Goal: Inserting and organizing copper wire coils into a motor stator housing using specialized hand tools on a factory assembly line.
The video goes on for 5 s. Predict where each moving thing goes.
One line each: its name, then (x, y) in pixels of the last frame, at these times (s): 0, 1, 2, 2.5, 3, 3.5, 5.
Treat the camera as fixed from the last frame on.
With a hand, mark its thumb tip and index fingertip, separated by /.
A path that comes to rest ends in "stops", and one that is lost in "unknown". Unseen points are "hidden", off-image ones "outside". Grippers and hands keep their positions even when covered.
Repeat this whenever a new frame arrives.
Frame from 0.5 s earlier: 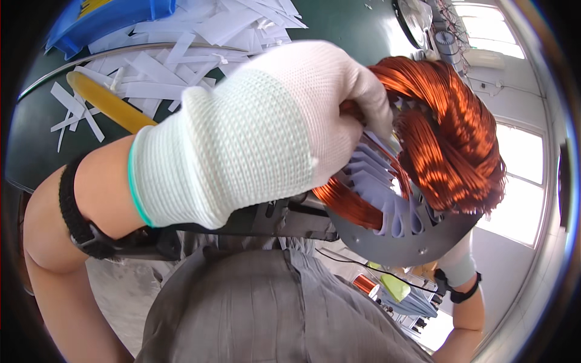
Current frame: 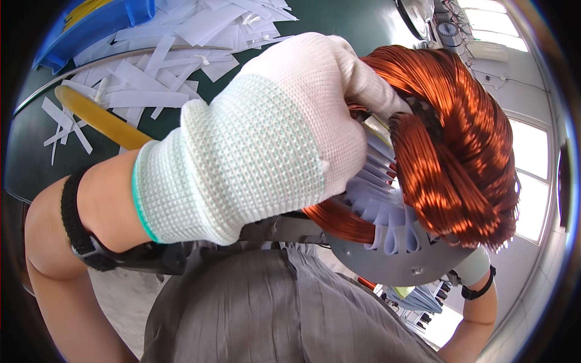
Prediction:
steel motor stator with copper windings: (422, 172) (430, 188) (453, 173) (393, 155) (372, 145) (389, 160) (415, 191)
left hand: (375, 161)/(376, 125) (280, 163)/(301, 116) (383, 77)/(365, 77) (265, 48)/(265, 61) (185, 122)/(190, 93) (238, 154)/(244, 121) (306, 244)/(293, 169)
right hand: (432, 219)/(425, 205) (397, 200)/(406, 174) (447, 154)/(418, 113) (407, 141)/(398, 121) (375, 170)/(379, 163) (359, 167)/(371, 143) (363, 203)/(383, 172)

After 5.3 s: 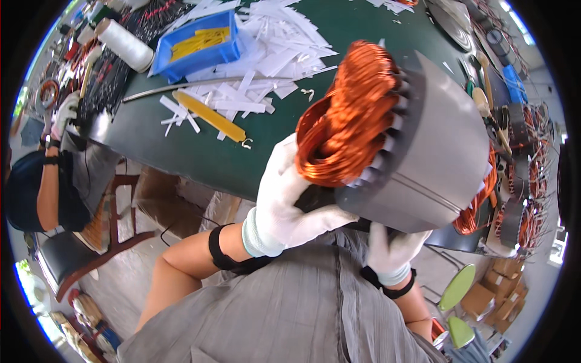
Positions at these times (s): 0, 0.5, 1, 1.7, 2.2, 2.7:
left hand: (352, 217)/(338, 150) (360, 224)/(367, 165) (228, 121)/(234, 106) (252, 38)/(255, 27) (282, 20)/(298, 11) (280, 29)/(277, 27)
right hand: (385, 215)/(401, 195) (377, 218)/(408, 191) (412, 247)/(431, 232) (407, 229)/(401, 221) (392, 228)/(386, 221) (389, 222)/(384, 219)

